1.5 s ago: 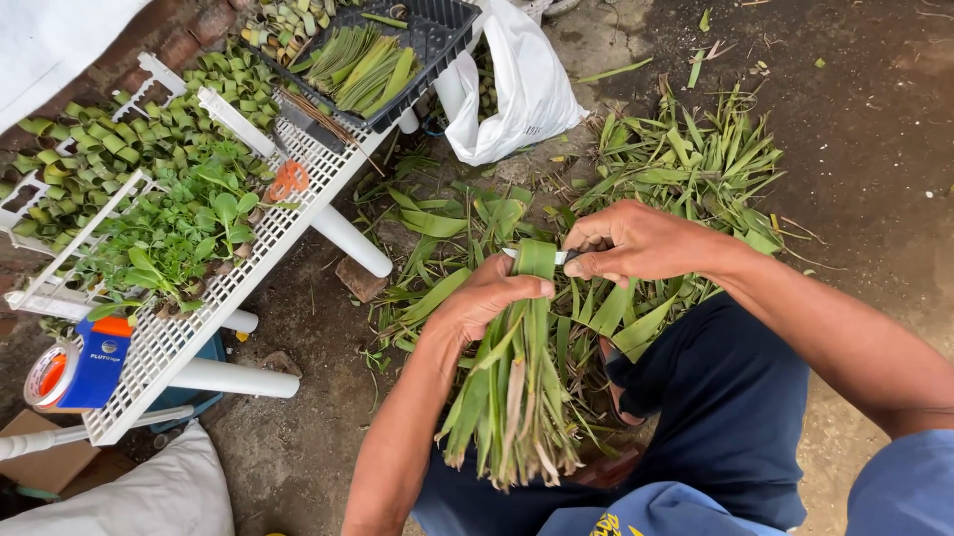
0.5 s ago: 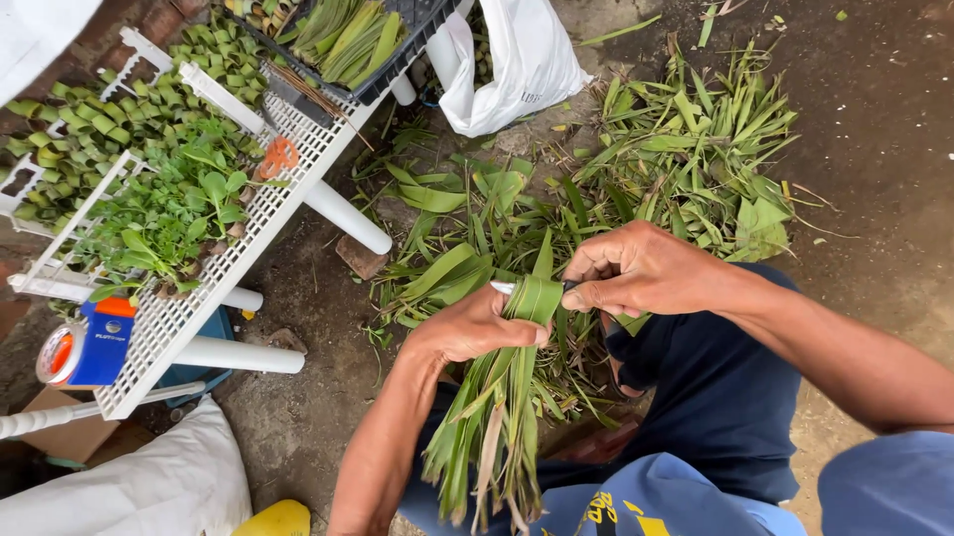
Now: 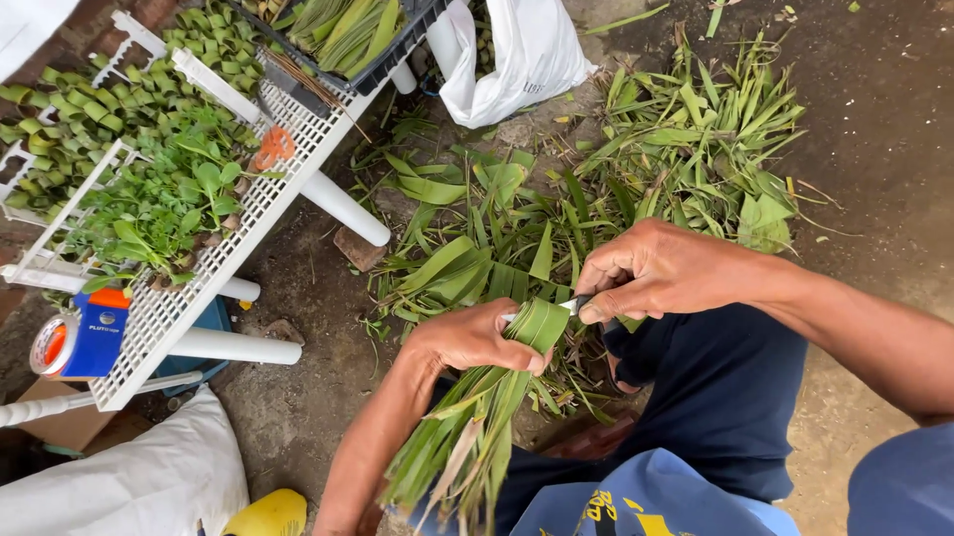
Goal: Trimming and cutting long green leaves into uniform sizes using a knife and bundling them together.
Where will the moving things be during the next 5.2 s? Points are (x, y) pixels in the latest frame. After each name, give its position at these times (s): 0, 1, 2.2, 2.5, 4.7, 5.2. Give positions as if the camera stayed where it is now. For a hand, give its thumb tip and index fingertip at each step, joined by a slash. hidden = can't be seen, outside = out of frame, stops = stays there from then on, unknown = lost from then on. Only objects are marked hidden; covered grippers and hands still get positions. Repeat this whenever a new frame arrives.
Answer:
bundle of long green leaves with dry tips: (474, 409) (478, 413) (496, 419) (494, 427) hidden (630, 265)
small knife with black handle: (575, 305) (578, 306) (605, 324) (588, 329) hidden (645, 246)
stack of cut green leaf strips: hidden hidden hidden hidden outside (334, 20)
left hand: (558, 370)/(546, 314) (550, 383)/(571, 357) (559, 400)/(567, 367) (561, 406)/(574, 400) outside (402, 24)/outside
right hand: (589, 318)/(573, 313) (597, 317)/(585, 318) (618, 339)/(606, 339) (600, 345)/(596, 343) unknown

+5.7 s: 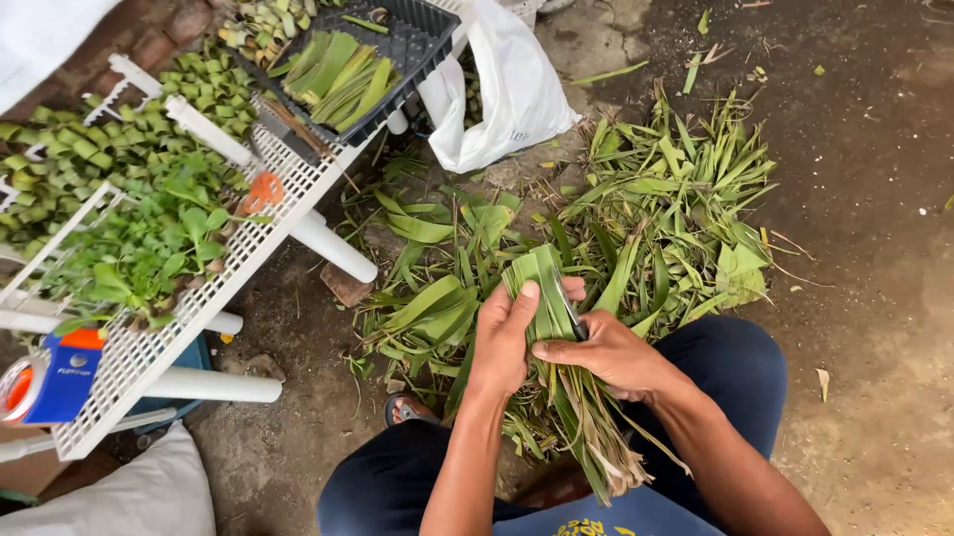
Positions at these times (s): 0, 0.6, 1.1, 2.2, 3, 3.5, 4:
bundle of long green leaves with dry tips: (568, 365) (555, 399) (543, 403) (562, 410) (559, 409) (543, 410) (544, 408)
small knife with black handle: (574, 316) (571, 354) (581, 355) (557, 342) (563, 328) (554, 342) (546, 344)
left hand: (542, 276)/(563, 269) (507, 330)/(512, 312) (489, 328)/(512, 305) (512, 329)/(522, 306) (483, 341)/(508, 307) (481, 334)/(512, 319) (507, 337)/(519, 322)
right hand: (543, 347)/(544, 352) (541, 373)/(581, 412) (547, 372)/(545, 381) (544, 350)/(524, 337) (537, 367)/(523, 343) (536, 372)/(527, 368) (525, 372)/(529, 372)

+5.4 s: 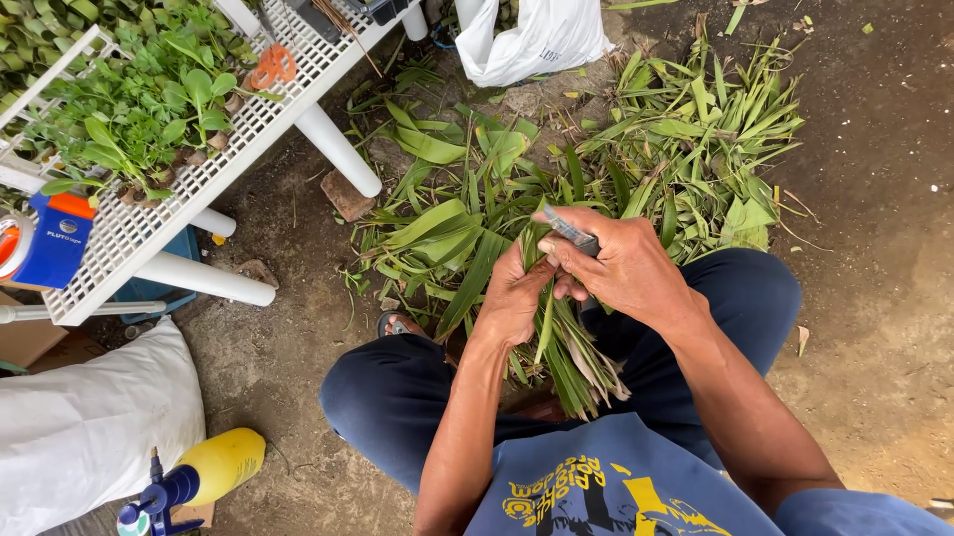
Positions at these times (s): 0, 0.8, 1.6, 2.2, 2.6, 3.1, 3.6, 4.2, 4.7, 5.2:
bundle of long green leaves with dry tips: (563, 325) (564, 329) (567, 340) (567, 335) (561, 322) (550, 304) (557, 309) (565, 321) (554, 329) (543, 318)
small knife with black handle: (575, 237) (590, 238) (575, 242) (586, 238) (617, 267) (592, 244) (570, 242) (575, 237) (570, 238) (583, 213)
left hand: (561, 251)/(568, 242) (554, 251)/(557, 245) (562, 274)/(559, 247) (503, 244)/(544, 230) (515, 240)/(539, 231) (517, 231)/(532, 220) (509, 247)/(517, 237) (540, 243)/(556, 232) (554, 265)/(567, 259) (542, 251)/(562, 245)
right hand: (560, 250)/(536, 220) (554, 244)/(544, 226) (548, 245)/(538, 235) (545, 258)/(544, 248) (565, 271)/(569, 262) (546, 263)/(535, 235) (558, 253)/(558, 236) (553, 239)/(563, 225) (556, 246)/(537, 220) (599, 227)/(561, 182)

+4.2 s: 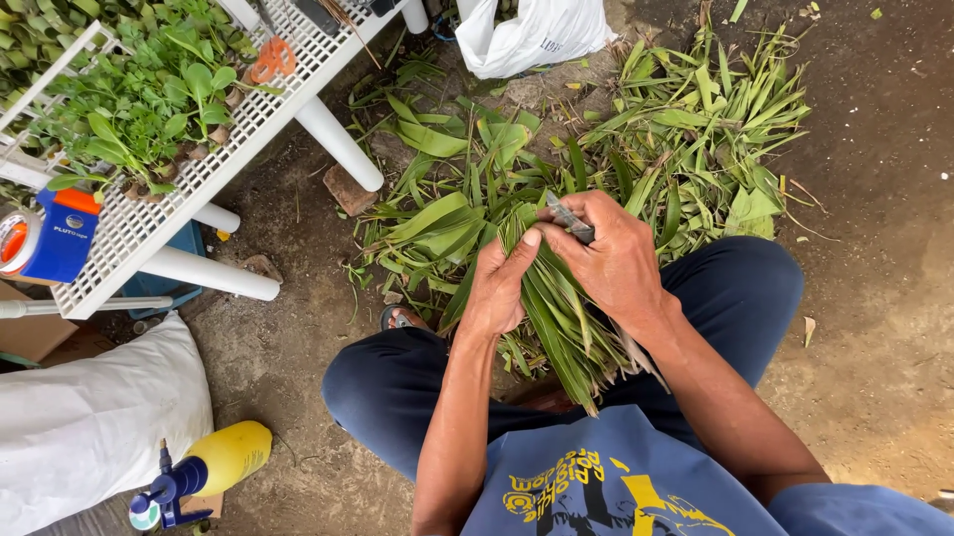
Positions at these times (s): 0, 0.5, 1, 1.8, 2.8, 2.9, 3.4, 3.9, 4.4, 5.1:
bundle of long green leaves with dry tips: (563, 308) (552, 316) (541, 305) (538, 320) (526, 334) (521, 343) (512, 344) (436, 207) (403, 184) (407, 178)
small knife with black handle: (572, 223) (568, 224) (580, 199) hidden (576, 247) (572, 248) (577, 231) (571, 215) (537, 237) (563, 241)
left hand: (538, 231)/(554, 220) (552, 252)/(565, 246) (539, 239)/(559, 232) (554, 254)/(568, 254) (572, 281)/(597, 236) (572, 290)/(601, 250) (531, 278)/(597, 249) (522, 249)/(485, 200) (455, 197)/(471, 200) (453, 195)/(471, 199)
right hand: (550, 227)/(560, 212) (554, 232)/(534, 207) (596, 213)/(558, 168) (622, 211)/(545, 185) (568, 272)/(530, 223) (568, 272)/(530, 219) (578, 266)/(577, 264) (544, 228)/(545, 227) (512, 267)/(515, 261) (520, 268)/(527, 250)

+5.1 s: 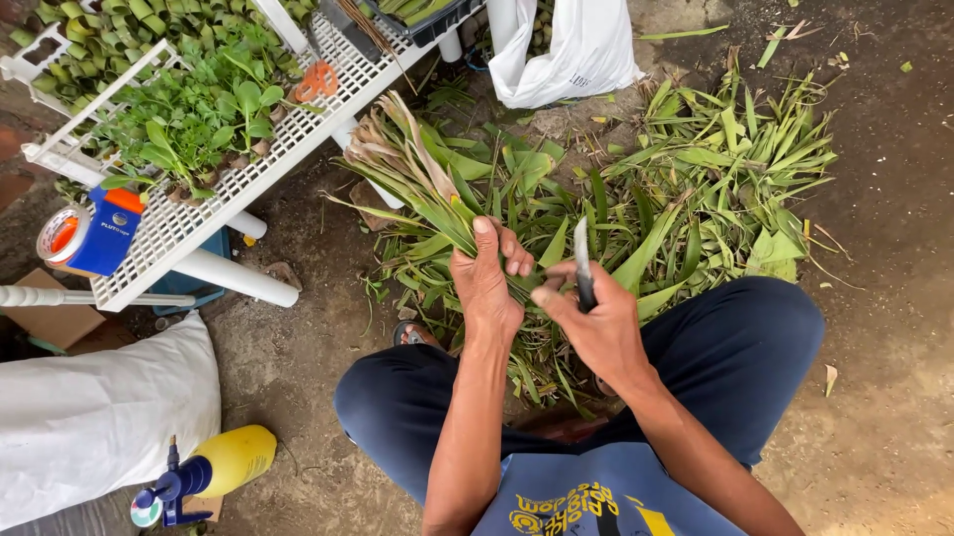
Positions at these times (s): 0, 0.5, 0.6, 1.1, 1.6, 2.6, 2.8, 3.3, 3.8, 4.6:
bundle of long green leaves with dry tips: (437, 201) (473, 182) (477, 185) (463, 196) (455, 202) (445, 222) (444, 223) (444, 214) (447, 225) (468, 229)
left hand: (479, 220)/(496, 225) (527, 241)/(522, 205) (527, 237)/(526, 201) (521, 231)/(518, 194) (521, 237)/(514, 194) (521, 260)/(506, 208) (524, 262)/(509, 209) (521, 256)/(511, 204) (527, 256)/(503, 202) (530, 249)/(512, 199)
right hand: (539, 295)/(547, 278) (542, 299)/(545, 287) (549, 298)/(550, 286) (546, 285)/(577, 279) (535, 291)/(579, 254) (551, 291)/(573, 265) (556, 289)/(570, 269) (549, 286)/(556, 281) (554, 279)/(563, 261) (572, 296)/(561, 287)

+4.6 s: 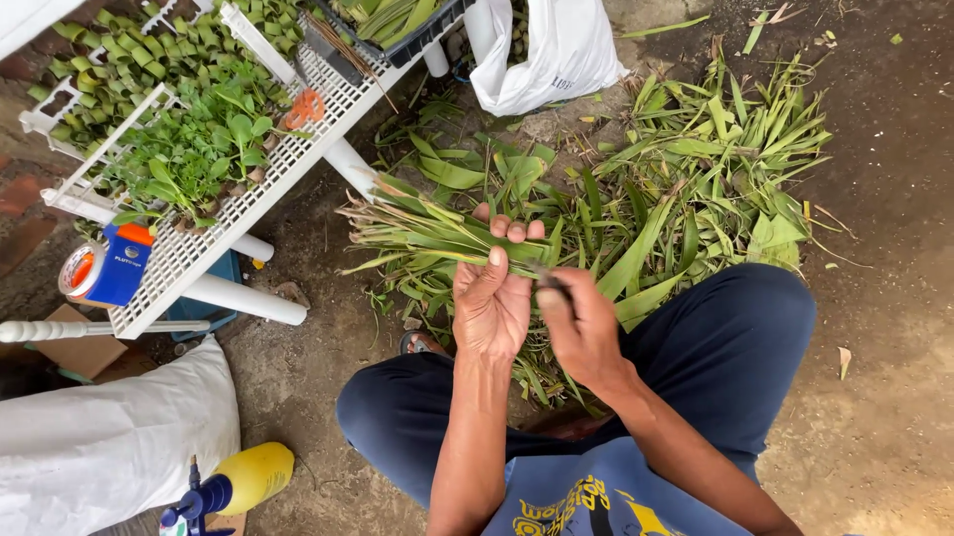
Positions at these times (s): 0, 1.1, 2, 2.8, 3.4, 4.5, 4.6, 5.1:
bundle of long green leaves with dry tips: (444, 235) (433, 237) (438, 244) (422, 225) (436, 229) (410, 246) (416, 244) (421, 245)
small knife with black handle: (553, 283) (590, 288) (549, 282) (583, 259) (578, 274) (550, 268) (554, 269) (544, 268)
left hand: (504, 250)/(485, 203) (500, 255)/(483, 209) (501, 259)/(492, 212) (531, 271)/(505, 213) (502, 249)/(492, 217) (454, 255)/(463, 249) stops
right hand: (551, 292)/(541, 284) (589, 288)/(570, 282) (553, 286)/(534, 275) (563, 269)/(547, 292) (540, 293)/(538, 294) (545, 284)/(532, 304) (543, 282)/(529, 307) (542, 275)/(524, 300)

